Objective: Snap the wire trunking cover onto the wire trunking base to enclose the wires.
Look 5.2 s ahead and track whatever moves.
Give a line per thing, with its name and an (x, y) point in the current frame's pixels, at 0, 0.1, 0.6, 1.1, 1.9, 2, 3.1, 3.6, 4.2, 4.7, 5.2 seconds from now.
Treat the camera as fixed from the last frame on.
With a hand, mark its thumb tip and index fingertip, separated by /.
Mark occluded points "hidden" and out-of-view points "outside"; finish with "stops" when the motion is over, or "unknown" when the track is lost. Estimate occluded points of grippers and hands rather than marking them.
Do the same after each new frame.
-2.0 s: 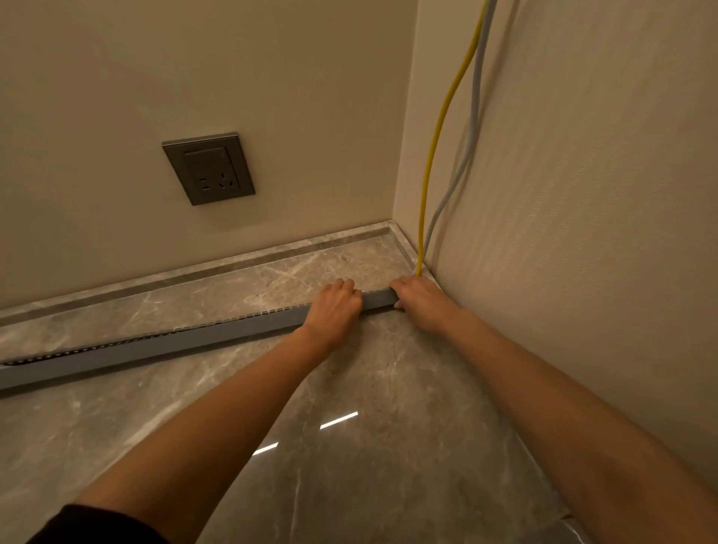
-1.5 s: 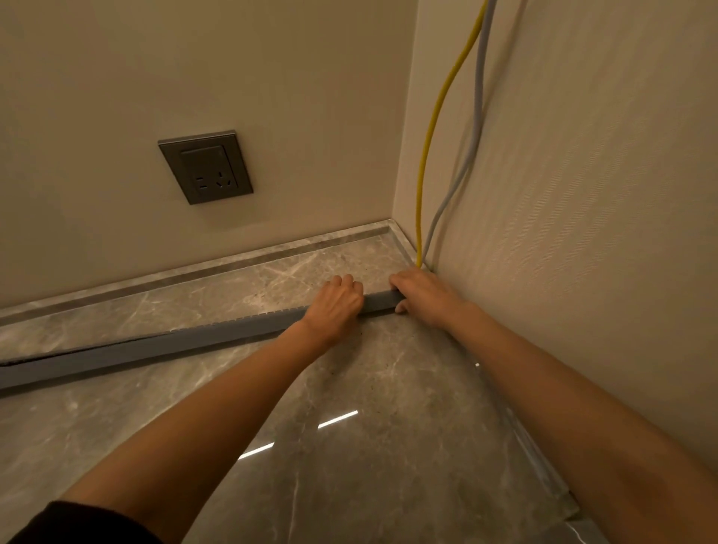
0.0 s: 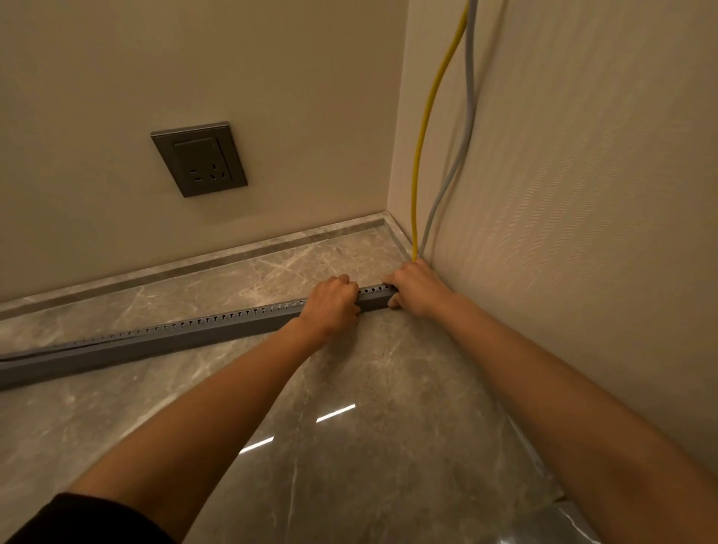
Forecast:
grey trunking cover: (191, 339) (190, 336) (192, 334) (198, 340) (198, 339) (198, 340) (174, 338) (169, 339) (162, 340) (157, 342) (123, 347)
grey slotted trunking base: (191, 323) (190, 323) (192, 321) (198, 323) (198, 324) (199, 326) (174, 323) (168, 324) (162, 326) (155, 327) (121, 332)
left hand: (357, 301)/(353, 289) (357, 298)/(356, 283) (360, 292)/(363, 279) (359, 295)/(361, 281) (364, 298)/(359, 291) (364, 298)/(358, 293) (335, 307)/(328, 290) (310, 309)/(308, 295) (295, 319)/(284, 302) (290, 316)/(281, 299) (241, 327)/(230, 307)
right hand: (386, 298)/(386, 285) (387, 297)/(385, 285) (387, 296)/(388, 288) (387, 303)/(386, 285) (387, 299)/(389, 289) (386, 299)/(388, 291) (358, 303)/(361, 287) (325, 310)/(331, 297) (317, 313)/(330, 290) (314, 311)/(324, 288) (262, 321)/(273, 299)

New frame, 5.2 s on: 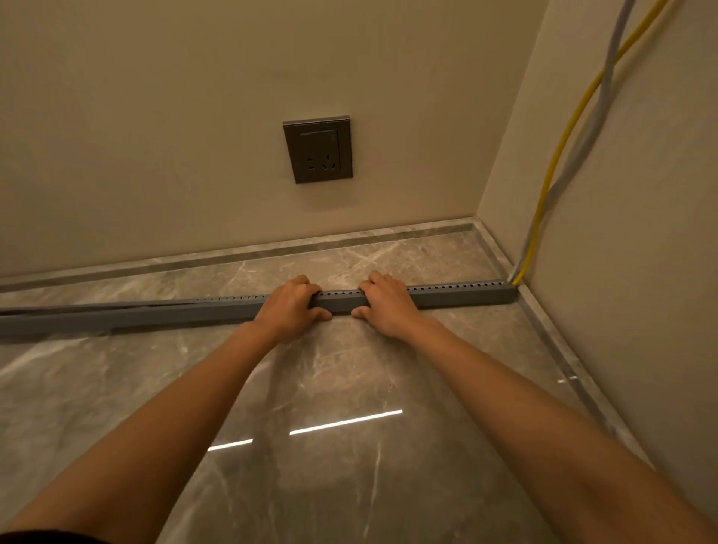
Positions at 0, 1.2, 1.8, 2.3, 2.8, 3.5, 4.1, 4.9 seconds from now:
grey trunking cover: (230, 312) (203, 324) (169, 323) (163, 328) (208, 322) (216, 322) (176, 326) (166, 330)
grey slotted trunking base: (230, 298) (204, 308) (170, 308) (165, 313) (209, 311) (216, 310) (177, 313) (167, 318)
left hand: (329, 311)/(320, 290) (292, 311)/(288, 304) (250, 319)/(252, 302) (239, 318)/(238, 308) (203, 324)/(207, 309) (205, 321)/(212, 305) (158, 319)/(157, 309) (149, 337)/(155, 316)
right hand: (349, 307)/(359, 289) (313, 315)/(328, 304) (278, 320)/(292, 303) (253, 324)/(269, 307) (220, 327)/(232, 308) (227, 326)/(237, 311) (172, 325)/(189, 314) (169, 332)/(184, 315)

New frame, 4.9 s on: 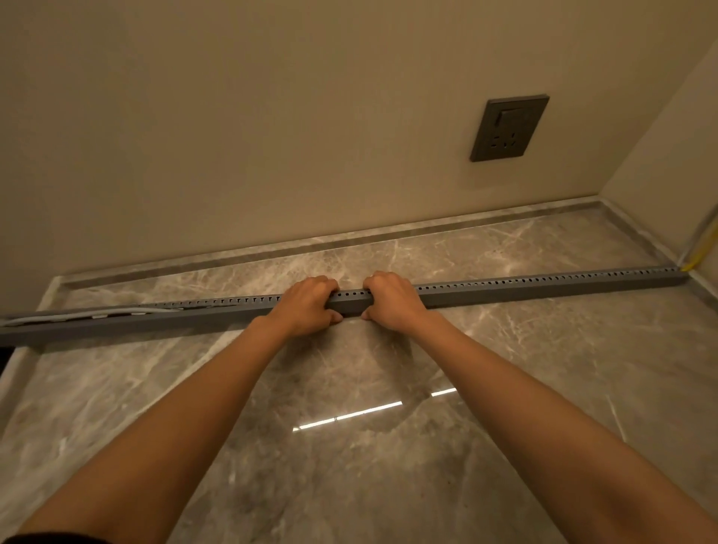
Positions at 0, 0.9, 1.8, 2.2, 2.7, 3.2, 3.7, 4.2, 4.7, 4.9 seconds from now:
grey trunking cover: (353, 306) (385, 303) (350, 305) (346, 306) (328, 308) (326, 306) (329, 308) (329, 303) (333, 309) (333, 308)
grey slotted trunking base: (353, 294) (384, 291) (349, 292) (346, 294) (327, 294) (325, 294) (328, 295) stops
left hand: (341, 312)/(336, 293) (297, 305)/(288, 297) (248, 315)/(242, 307) (247, 311)/(233, 315) (177, 341)/(156, 313) (156, 342)/(151, 321) (152, 340)/(151, 321) (177, 323)/(166, 291) (199, 321)/(195, 299) (200, 318)/(199, 304)
right hand: (361, 308)/(367, 292) (311, 310)/(320, 296) (252, 318)/(267, 304) (255, 317)/(271, 310) (232, 315)/(226, 296) (226, 320)/(228, 300) (213, 326)/(221, 305) (208, 319)/(222, 306) stops

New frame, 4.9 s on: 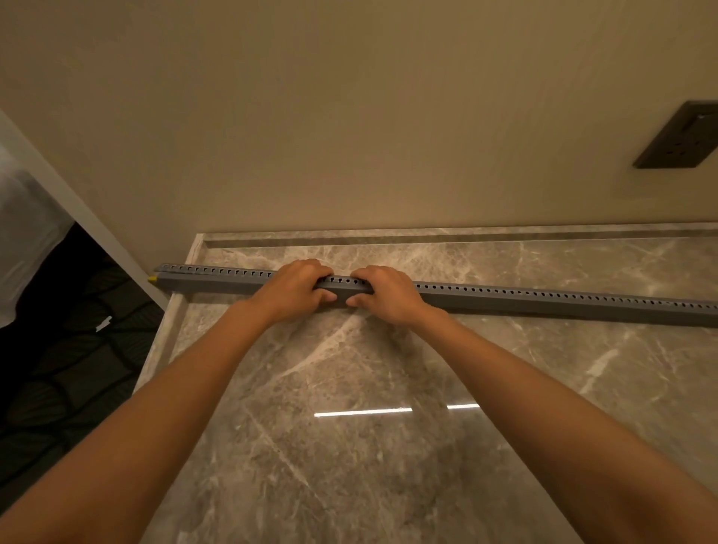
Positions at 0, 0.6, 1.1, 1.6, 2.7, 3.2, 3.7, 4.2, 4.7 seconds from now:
grey trunking cover: (471, 303) (469, 302) (463, 297) (452, 295) (422, 290) (400, 288) (401, 287) (420, 287) (483, 286)
grey slotted trunking base: (471, 289) (469, 288) (463, 284) (452, 282) (421, 279) (399, 276) (400, 275) (419, 275) (483, 296)
left hand: (334, 293)/(330, 279) (334, 292)/(326, 288) (303, 288)/(297, 274) (305, 282)/(296, 274) (259, 272)/(260, 261) (199, 272)/(198, 257) (211, 272)/(209, 257) (223, 271)/(222, 264) (308, 280)/(321, 264)
right hand: (346, 297)/(349, 283) (346, 296)/(351, 287) (319, 290)/(330, 277) (316, 289)/(325, 276) (273, 285)/(288, 279) (224, 277)/(246, 274) (234, 279)/(247, 268) (270, 280)/(268, 259) (410, 284)/(405, 262)

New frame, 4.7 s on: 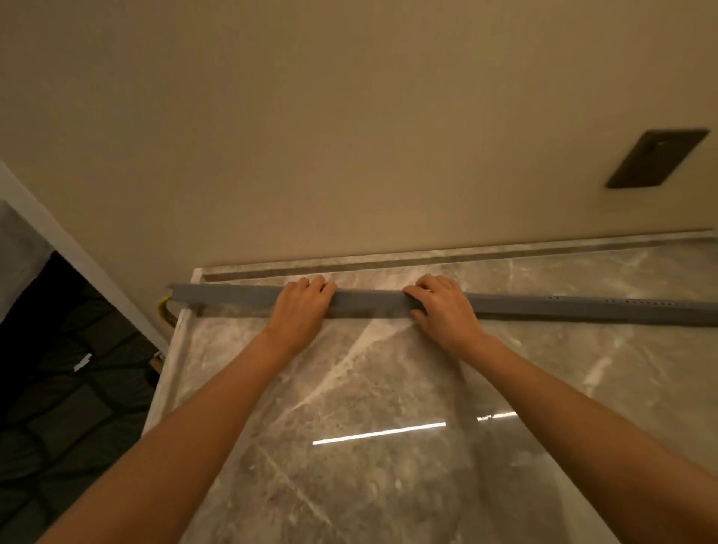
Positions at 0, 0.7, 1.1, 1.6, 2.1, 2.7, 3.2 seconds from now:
grey trunking cover: (482, 305) (489, 300) (505, 303) (534, 291) (529, 271) (522, 256) (524, 256)
grey slotted trunking base: (482, 315) (487, 312) (503, 313) (534, 301) (529, 280) (523, 264) (524, 264)
left hand: (312, 309)/(324, 292) (455, 304)/(446, 296) (572, 311)/(559, 299) (589, 296)/(572, 287) (571, 271)/(565, 258) (562, 265)/(558, 261) (565, 255)/(559, 250)
right hand: (411, 306)/(405, 286) (565, 318)/(551, 292) (681, 319)/(668, 298) outside/(712, 289) (699, 266)/(679, 250) (683, 253)/(671, 244) (673, 252)/(664, 245)

